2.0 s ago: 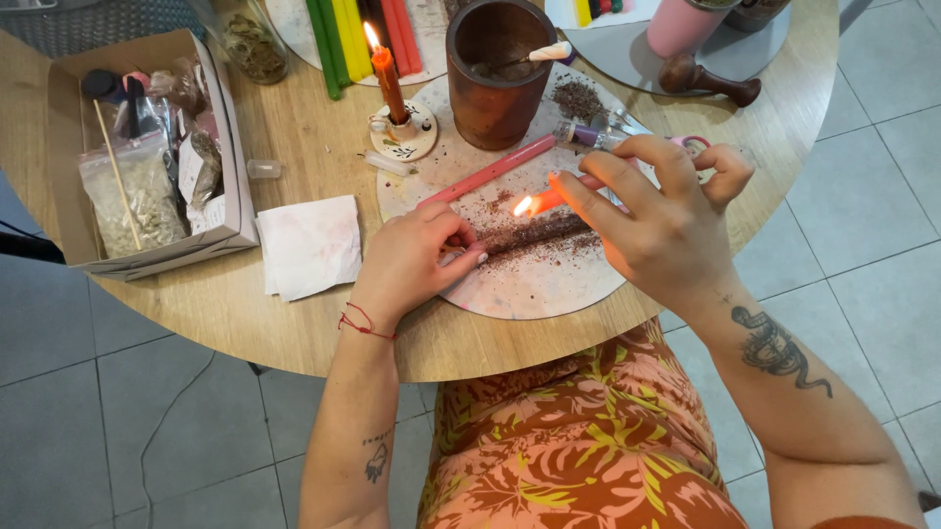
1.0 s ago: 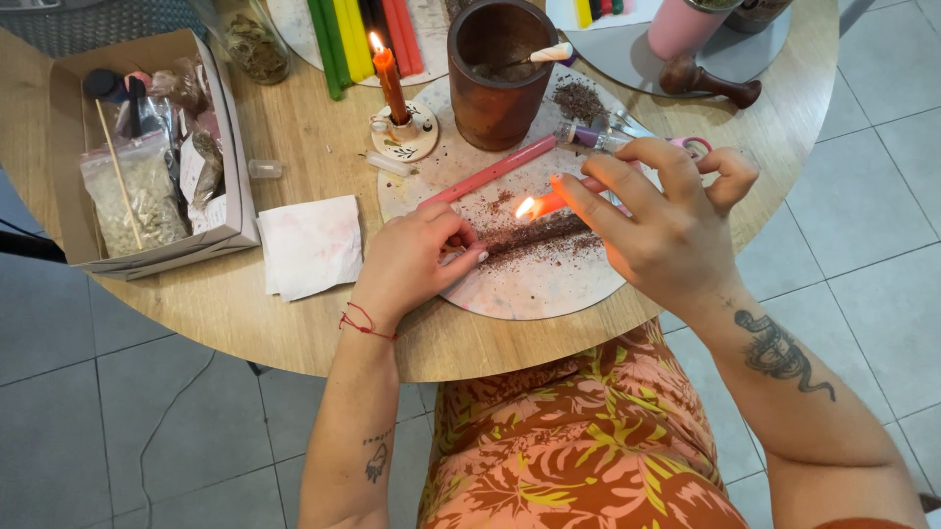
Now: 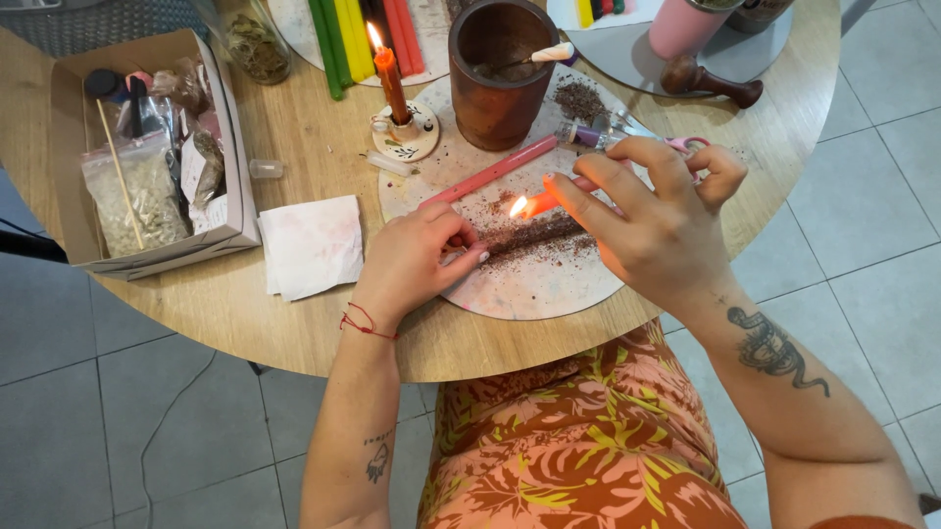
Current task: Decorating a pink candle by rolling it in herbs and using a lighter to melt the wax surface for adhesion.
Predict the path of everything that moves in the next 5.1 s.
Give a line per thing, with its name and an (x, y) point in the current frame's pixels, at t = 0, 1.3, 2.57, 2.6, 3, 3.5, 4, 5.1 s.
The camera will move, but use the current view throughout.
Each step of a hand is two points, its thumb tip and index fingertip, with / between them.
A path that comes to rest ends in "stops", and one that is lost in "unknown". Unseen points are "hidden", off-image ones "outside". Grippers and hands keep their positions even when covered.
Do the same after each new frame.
right hand: (602, 172)/(561, 187) (584, 170)/(560, 189) (570, 170)/(563, 190) (563, 174)/(563, 193) (563, 171)/(559, 198) (550, 175)/(554, 198) (556, 175)/(554, 200) (559, 170)/(560, 198)

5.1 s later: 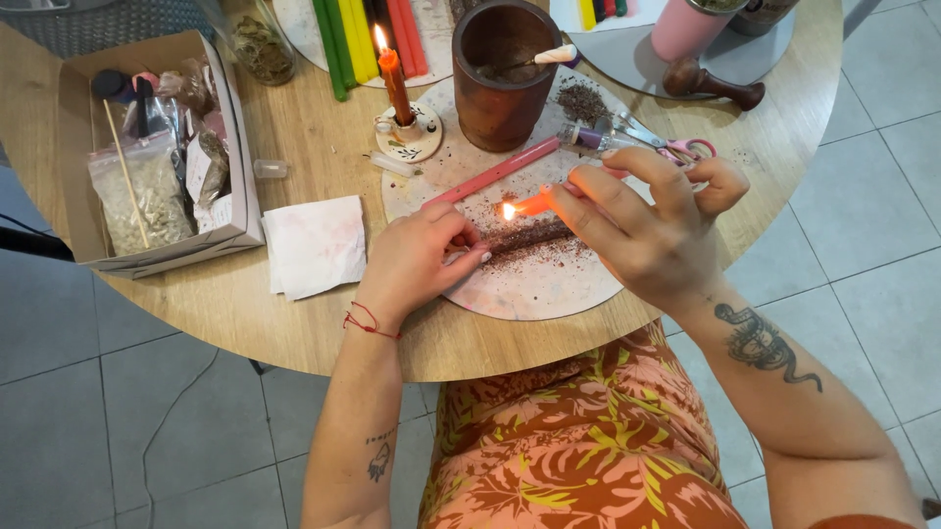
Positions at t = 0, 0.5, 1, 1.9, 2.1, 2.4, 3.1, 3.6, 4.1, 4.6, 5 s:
right hand: (562, 170)/(563, 198) (551, 174)/(554, 196) (543, 179)/(548, 198) (540, 186)/(543, 200) (542, 182)/(539, 199) (540, 180)/(538, 198) (540, 186)/(538, 200) (539, 188)/(547, 202) (547, 179)/(550, 200) (557, 175)/(556, 199) (570, 172)/(566, 200)

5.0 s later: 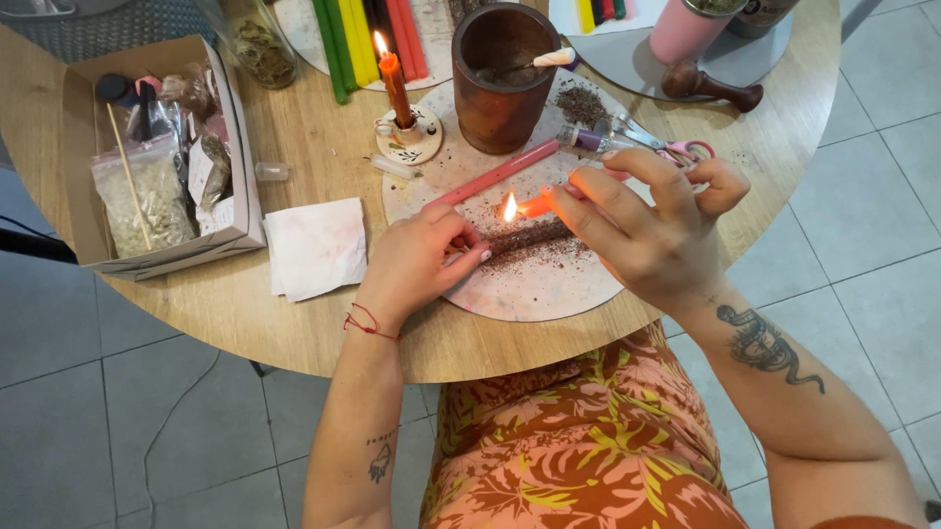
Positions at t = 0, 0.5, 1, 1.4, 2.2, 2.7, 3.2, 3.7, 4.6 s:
short pink candle: (548, 201) (543, 200) (523, 202) (523, 205) (563, 198) (586, 192) (685, 351) (676, 157) (663, 187)
left hand: (482, 250)/(466, 250) (482, 250)/(467, 248) (482, 250)/(467, 249) (480, 250)/(466, 249) (481, 249)/(467, 249) (485, 254)/(470, 251) (488, 268)/(477, 259) (485, 252)/(473, 238) (483, 254)/(472, 240)
right hand: (568, 174)/(564, 201) (551, 175)/(555, 199) (536, 183)/(532, 198) (536, 183)/(532, 198) (578, 166)/(577, 197) (617, 186)/(601, 183) (679, 353)/(681, 329) (670, 168)/(676, 149) (640, 132)/(646, 131)

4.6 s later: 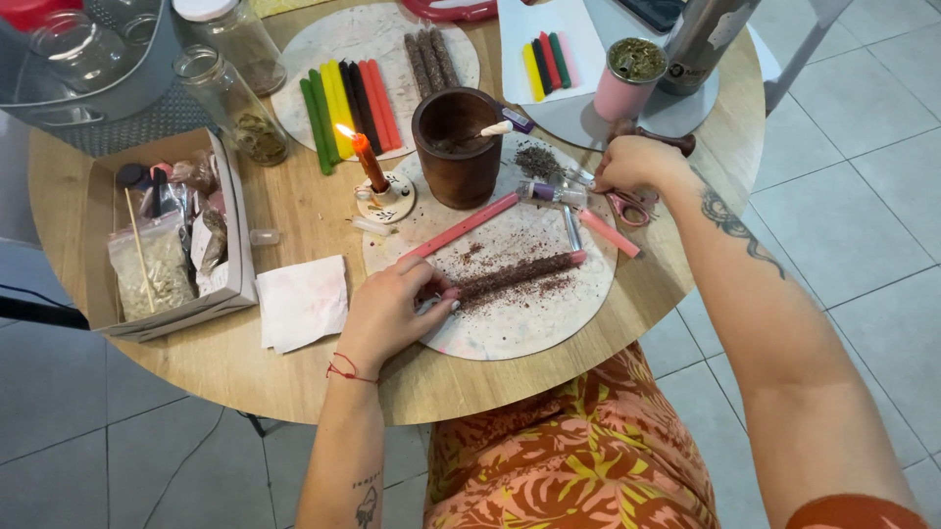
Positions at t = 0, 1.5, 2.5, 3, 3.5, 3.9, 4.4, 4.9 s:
wooden toothpick: hidden (622, 143) (514, 291) stops
right hand: (594, 187)/(602, 185) (647, 146)/(640, 145) (535, 301)/(524, 294) stops

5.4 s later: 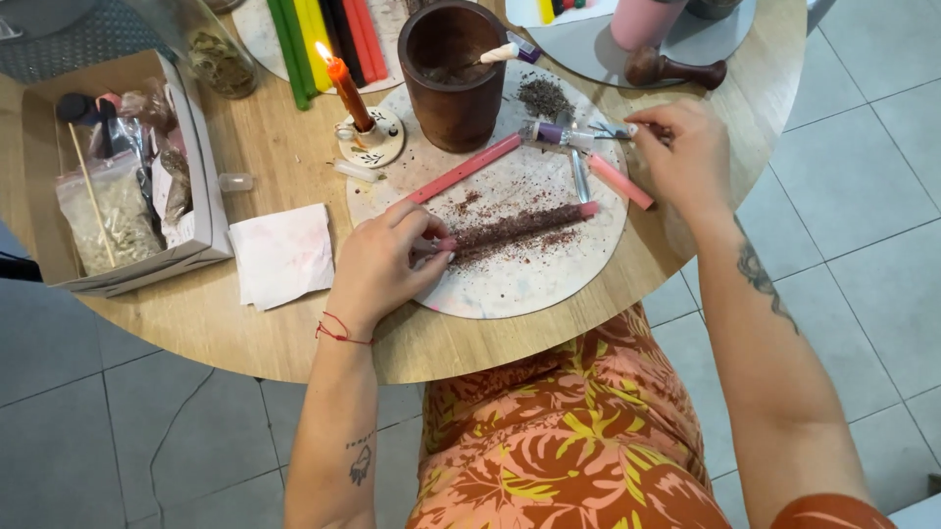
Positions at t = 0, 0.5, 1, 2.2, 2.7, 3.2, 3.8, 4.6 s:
herb-coated pink candle: (516, 228) (520, 229) (525, 229) (463, 185) (480, 189) (490, 189) (489, 194) (492, 203)
loose crushed reddish herbs: (525, 247) (525, 247) (525, 247) (525, 247) (525, 247) (474, 237) (495, 230) (498, 227)
left hand: (446, 252)/(441, 242) (447, 252)/(440, 239) (453, 261)/(454, 236) (373, 231)/(356, 216) (388, 233)/(370, 218) (394, 231)/(375, 214) (400, 231)/(381, 215) (405, 234)/(389, 217)
right hand: (638, 128)/(628, 123) (598, 210)/(597, 196) (597, 220)/(602, 209) (542, 298)/(574, 235) (489, 348)/(490, 273) (451, 331)/(448, 262) (511, 310)/(508, 242) (517, 292)/(511, 224)

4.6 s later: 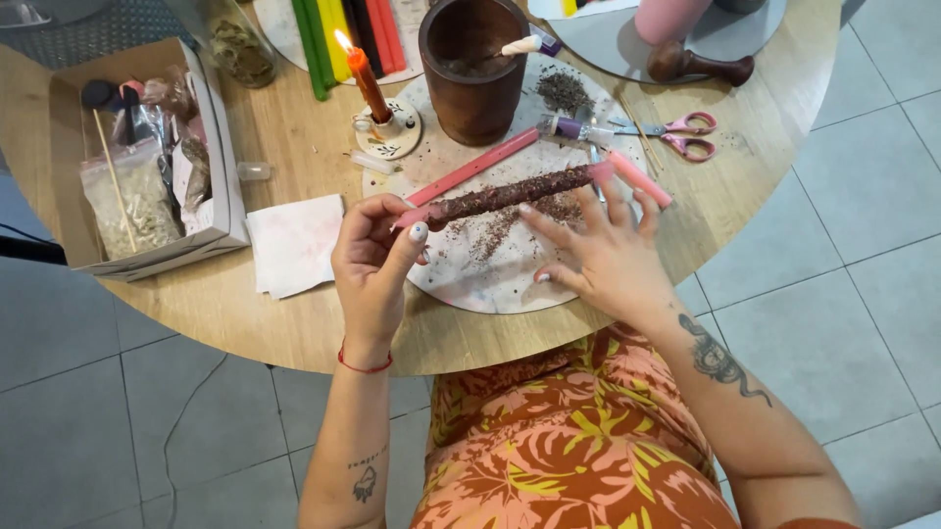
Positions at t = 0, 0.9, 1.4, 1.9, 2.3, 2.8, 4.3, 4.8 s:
herb-coated pink candle: (509, 195) (547, 221) (561, 240) (561, 240) (553, 241) (506, 244) stops
loose crushed reddish herbs: (515, 220) (526, 200) (526, 200) (507, 206) (505, 211) (489, 210) (505, 215) (506, 214)
left hand: (421, 226)/(405, 208) (486, 240)/(471, 222) (500, 264)/(494, 248) (500, 263)/(495, 248) (502, 260)/(492, 245) (498, 258)/(492, 241) stops
right hand: (531, 286)/(526, 218) (611, 230)/(615, 193) (578, 196)/(573, 182) (536, 208)/(529, 190) (519, 204)/(524, 198) (513, 238)/(520, 230) (527, 236)/(535, 224) (533, 238)/(527, 236)

